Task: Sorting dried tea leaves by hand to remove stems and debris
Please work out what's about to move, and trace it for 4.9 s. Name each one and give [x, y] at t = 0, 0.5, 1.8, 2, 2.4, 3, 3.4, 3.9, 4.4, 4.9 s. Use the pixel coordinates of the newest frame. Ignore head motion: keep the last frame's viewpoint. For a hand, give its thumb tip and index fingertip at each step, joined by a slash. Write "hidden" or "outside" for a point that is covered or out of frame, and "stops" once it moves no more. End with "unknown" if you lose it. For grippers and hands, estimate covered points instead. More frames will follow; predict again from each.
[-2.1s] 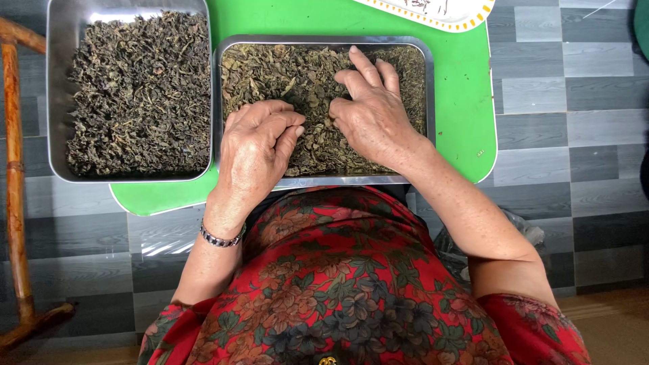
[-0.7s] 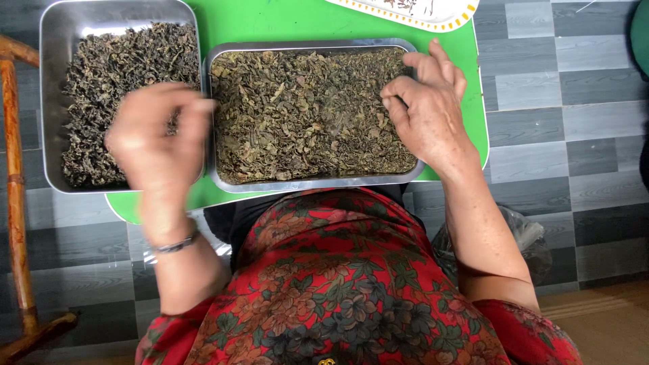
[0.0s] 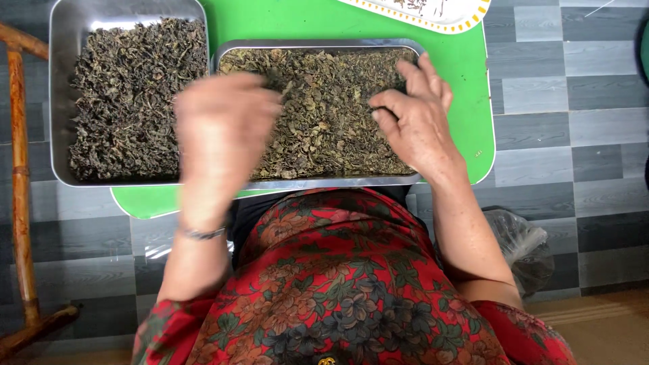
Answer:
dark curled tea leaf piece: hidden hidden hidden hidden hidden [381, 82] [370, 103] [278, 84] [76, 113] hidden
left hand: [257, 95]/[276, 101] [319, 107]/[314, 115] [336, 127]/[333, 122] [336, 126]/[336, 120] [337, 127]/[335, 117] [335, 127]/[336, 114] [373, 109]/[371, 91] [271, 82]/[265, 89] [89, 120]/[69, 109] [99, 117]/[86, 110]
right hand: [375, 116]/[372, 106] [375, 120]/[375, 117] [388, 103]/[385, 99] [380, 99]/[375, 94] [377, 100]/[370, 88] [382, 85]/[383, 81] [376, 97]/[371, 101] [381, 97]/[383, 87] [379, 108]/[366, 115] [344, 113]/[345, 100]

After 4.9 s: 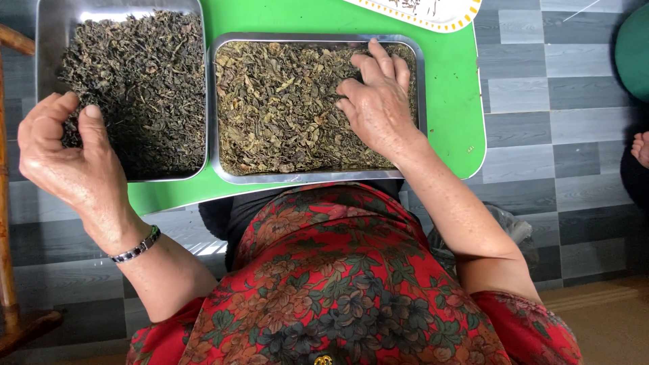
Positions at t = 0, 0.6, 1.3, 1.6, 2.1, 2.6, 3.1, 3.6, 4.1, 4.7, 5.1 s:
small dried tea leaf piece: hidden hidden hidden hidden [344, 76] [340, 73] [339, 74] [271, 79] [261, 103] hidden hidden
dried tea leaf with stem: hidden hidden hidden hidden hidden hidden hidden hidden hidden [351, 117] [369, 108]
left hand: [89, 106]/[75, 98] [278, 102]/[276, 95] [322, 97]/[325, 97] [324, 92]/[324, 95] [340, 69]/[347, 73] [337, 69]/[341, 75] [336, 76]/[334, 82] [269, 76]/[270, 81] [257, 104]/[259, 103] [286, 114]/[283, 111] [351, 123]/[355, 110]
right hand: [340, 107]/[341, 94] [361, 90]/[361, 90] [368, 106]/[366, 100] [366, 106]/[366, 101] [363, 103]/[363, 98] [363, 105]/[362, 100] [363, 105]/[364, 102] [347, 126]/[350, 121] [334, 156]/[322, 147] [354, 119]/[351, 112] [375, 110]/[367, 110]

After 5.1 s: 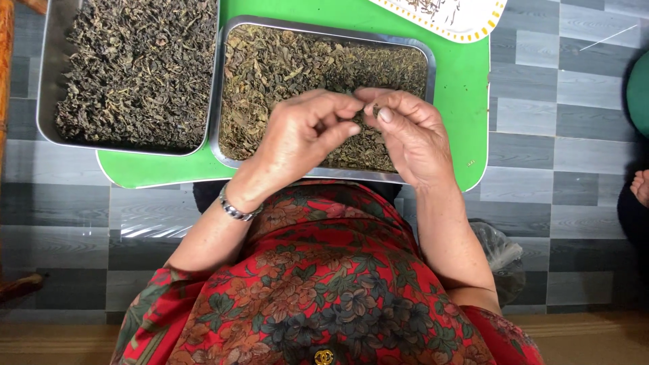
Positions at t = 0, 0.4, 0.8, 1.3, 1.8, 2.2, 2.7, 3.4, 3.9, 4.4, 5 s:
left hand: [355, 123]/[361, 111] [372, 119]/[383, 101] [356, 114]/[362, 105] [373, 127]/[375, 108] [366, 123]/[367, 117] [319, 62]/[319, 59] [377, 122]/[382, 94] [358, 81]/[359, 84] [364, 112]/[364, 106] [364, 109]/[353, 118] [335, 69]/[348, 72]
right hand: [381, 113]/[374, 113] [377, 118]/[371, 113] [382, 111]/[376, 114] [381, 114]/[364, 119] [377, 116]/[358, 111] [400, 111]/[397, 104] [391, 124]/[387, 115] [392, 131]/[392, 109] [391, 132]/[391, 113] stops

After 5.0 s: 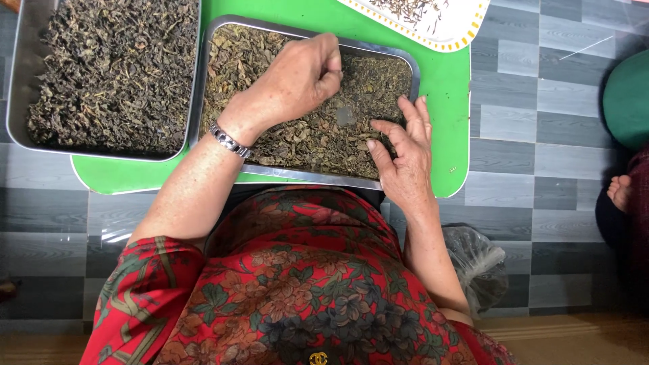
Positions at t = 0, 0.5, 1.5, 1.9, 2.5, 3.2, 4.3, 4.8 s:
left hand: [318, 77]/[331, 81] [119, 41]/[115, 37] [345, 114]/[348, 99] [346, 111]/[339, 104] [351, 94]/[344, 105] [350, 103]/[342, 97] [357, 106]/[358, 93] [349, 89]/[343, 102]
right hand: [372, 140]/[373, 124] [371, 137]/[374, 120] [361, 124]/[363, 99] [362, 124]/[364, 98] [364, 118]/[365, 99] [363, 119]/[364, 101] [368, 115]/[372, 94] [367, 115]/[372, 94]

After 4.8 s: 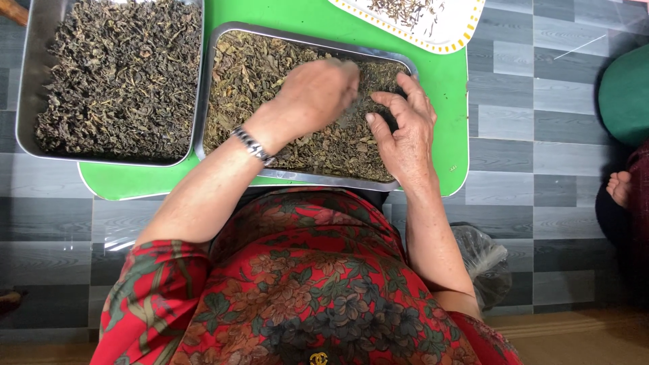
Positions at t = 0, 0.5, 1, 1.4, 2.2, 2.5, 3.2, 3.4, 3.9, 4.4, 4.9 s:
left hand: [352, 91]/[347, 104] [282, 84]/[292, 93] [279, 72]/[274, 85] [273, 74]/[273, 80] [81, 75]/[67, 74] [85, 69]/[77, 61] [322, 139]/[323, 130] [320, 138]/[323, 130] [322, 139]/[324, 130] [321, 140]/[325, 130] [326, 128]/[326, 117]
right hand: [370, 116]/[375, 96] [377, 115]/[380, 99] [361, 112]/[355, 103] [371, 95]/[363, 78] [373, 104]/[353, 81] [376, 93]/[360, 77] [356, 114]/[346, 111] [353, 111]/[345, 108] [339, 106]/[342, 110] [337, 115]/[331, 106] [349, 101]/[349, 97]

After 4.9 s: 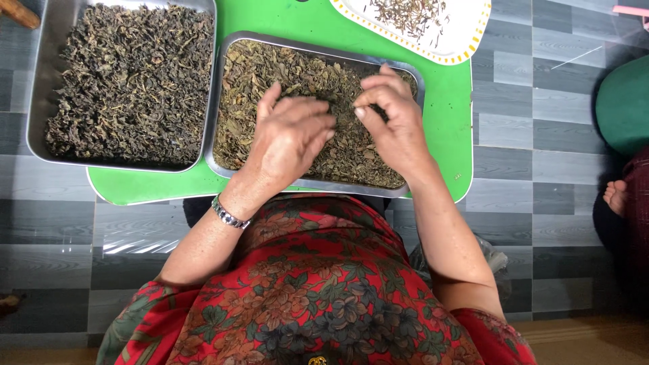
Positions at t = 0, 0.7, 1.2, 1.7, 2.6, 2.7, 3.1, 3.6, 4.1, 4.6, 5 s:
small dried tea leaf piece: [355, 107] [355, 122] [343, 115] hidden hidden hidden hidden hidden hidden hidden hidden
left hand: [333, 136]/[334, 125] [353, 124]/[361, 116] [340, 121]/[347, 116] [190, 94]/[179, 83] [330, 111]/[331, 120] [360, 122]/[354, 121] [359, 116]/[352, 118] [354, 92]/[358, 103] [354, 112]/[350, 112] [355, 84]/[356, 89] [356, 90]/[359, 88]
right hand: [357, 110]/[356, 105] [364, 122]/[356, 121] [373, 127]/[363, 119] [401, 128]/[399, 121] [404, 113]/[408, 102] [401, 117]/[407, 103] [398, 121]/[399, 111] stops

